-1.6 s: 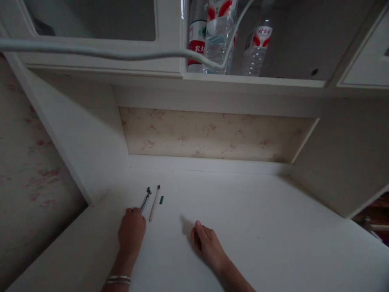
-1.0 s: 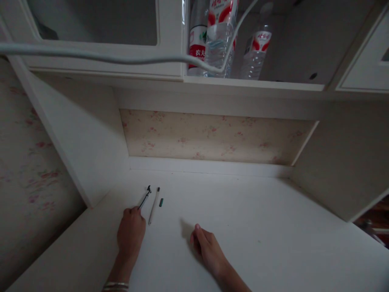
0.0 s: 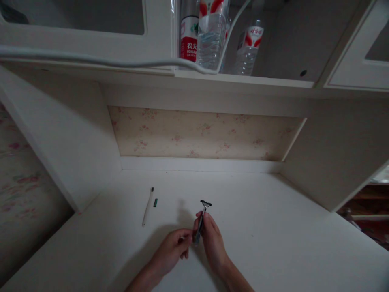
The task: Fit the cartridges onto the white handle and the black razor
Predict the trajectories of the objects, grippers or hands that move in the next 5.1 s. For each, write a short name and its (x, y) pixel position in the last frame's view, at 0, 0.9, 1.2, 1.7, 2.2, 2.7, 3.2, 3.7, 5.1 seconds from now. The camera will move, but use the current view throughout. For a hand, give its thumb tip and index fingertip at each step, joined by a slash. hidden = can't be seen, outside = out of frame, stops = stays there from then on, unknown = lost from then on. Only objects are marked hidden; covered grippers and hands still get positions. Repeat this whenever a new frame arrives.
black and silver razor handle: (201, 225) (192, 245) (192, 243) (190, 243) (199, 229) (205, 209) (202, 202) stops
green razor cartridge: (206, 203) (185, 220) (185, 220) (184, 219) (176, 212) (181, 220) (185, 225) stops
left hand: (195, 234)/(198, 236) (180, 223)/(189, 218) (180, 223)/(189, 219) (179, 221)/(189, 217) (172, 215)/(179, 211) (183, 226)/(182, 218) (187, 233)/(184, 219) stops
right hand: (207, 213)/(196, 216) (191, 227)/(188, 245) (191, 226)/(188, 244) (190, 227)/(188, 246) (199, 218)/(191, 220) (204, 207)/(203, 209) (201, 200)/(203, 201) stops

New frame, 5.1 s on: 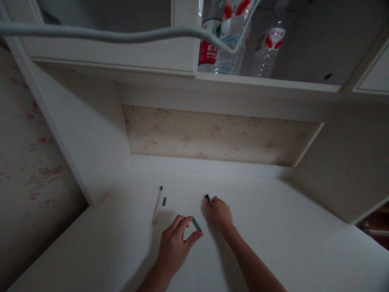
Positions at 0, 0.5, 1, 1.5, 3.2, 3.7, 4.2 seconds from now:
white toothbrush: (157, 204) (157, 204) (157, 204) (157, 204) (157, 202) (201, 217) hidden
green razor cartridge: (197, 225) (198, 226) (199, 228) (202, 231) (187, 214) stops
left hand: (199, 234)/(196, 219) (200, 235)/(196, 219) (201, 238)/(196, 221) (196, 233)/(203, 222) (181, 219)/(183, 213) (179, 216)/(181, 211) (186, 215)/(185, 212)
right hand: (209, 202)/(211, 203) (202, 221)/(199, 227) (201, 222)/(200, 231) (204, 226)/(204, 234) (154, 207)/(151, 206) (202, 231)/(198, 223) unknown

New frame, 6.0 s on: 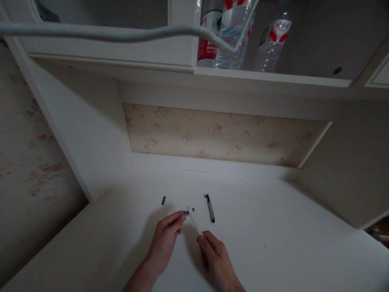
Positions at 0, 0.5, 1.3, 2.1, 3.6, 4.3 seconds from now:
green razor cartridge: (188, 212) (194, 215) (196, 219) (194, 217) stops
left hand: (186, 217)/(188, 212) (190, 220)/(193, 216) (193, 222)/(194, 219) (192, 220)/(193, 217) (189, 219)/(192, 216) (190, 221)/(193, 219)
right hand: (198, 235)/(195, 248) (197, 238)/(193, 239) (197, 235)/(196, 248) (200, 233)/(200, 246) unknown

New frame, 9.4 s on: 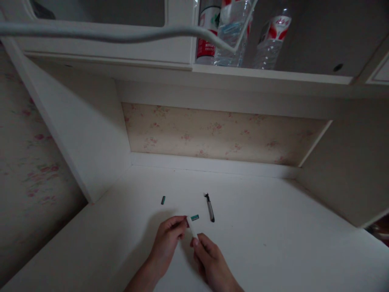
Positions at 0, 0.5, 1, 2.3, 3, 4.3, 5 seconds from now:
white toothbrush: (195, 236) (202, 229) (195, 235) (201, 230) (214, 222) (267, 221) (267, 221)
green razor cartridge: (193, 218) (192, 217) (193, 218) (190, 216) (190, 215) (197, 224) (209, 223)
left hand: (188, 221)/(191, 219) (188, 221)/(191, 220) (188, 221)/(190, 218) (187, 221)/(189, 218) (186, 219)/(187, 217) (193, 225)/(195, 224) (196, 227)/(200, 225)
right hand: (195, 236)/(193, 248) (199, 231)/(196, 244) (196, 235)/(194, 247) (198, 233)/(195, 245) (217, 225)/(211, 230) (226, 219)/(220, 211) (217, 228)/(211, 223)

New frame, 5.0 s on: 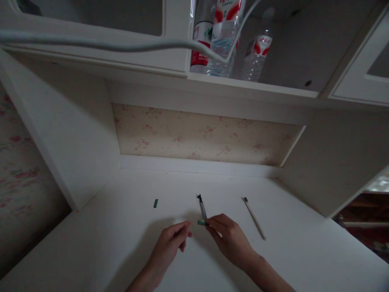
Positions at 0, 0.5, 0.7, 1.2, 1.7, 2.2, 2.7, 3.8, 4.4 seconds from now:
black and silver razor handle: (202, 208) (202, 208) (202, 208) (202, 208) (202, 208) (205, 203) (203, 221) (197, 241) (197, 247)
green razor cartridge: (203, 223) (260, 211) stops
green razor cartridge: (156, 203) (156, 203) (156, 203) (156, 203) (156, 203) (156, 201) (153, 200) (179, 218) (184, 225)
left hand: (190, 228)/(194, 225) (191, 232)/(194, 231) (192, 232)/(195, 232) (186, 226)/(189, 225) (159, 207)/(164, 196) (157, 206)/(161, 197) (157, 204)/(160, 197) (171, 220)/(177, 214) (177, 231)/(180, 219)
right hand: (210, 227)/(204, 224) (262, 214)/(261, 216) (262, 216)/(261, 219) (261, 212)/(262, 215) (212, 205)/(211, 207) (204, 204)/(202, 203) (195, 214)/(197, 213) (194, 227)/(190, 244) (191, 231)/(189, 249)

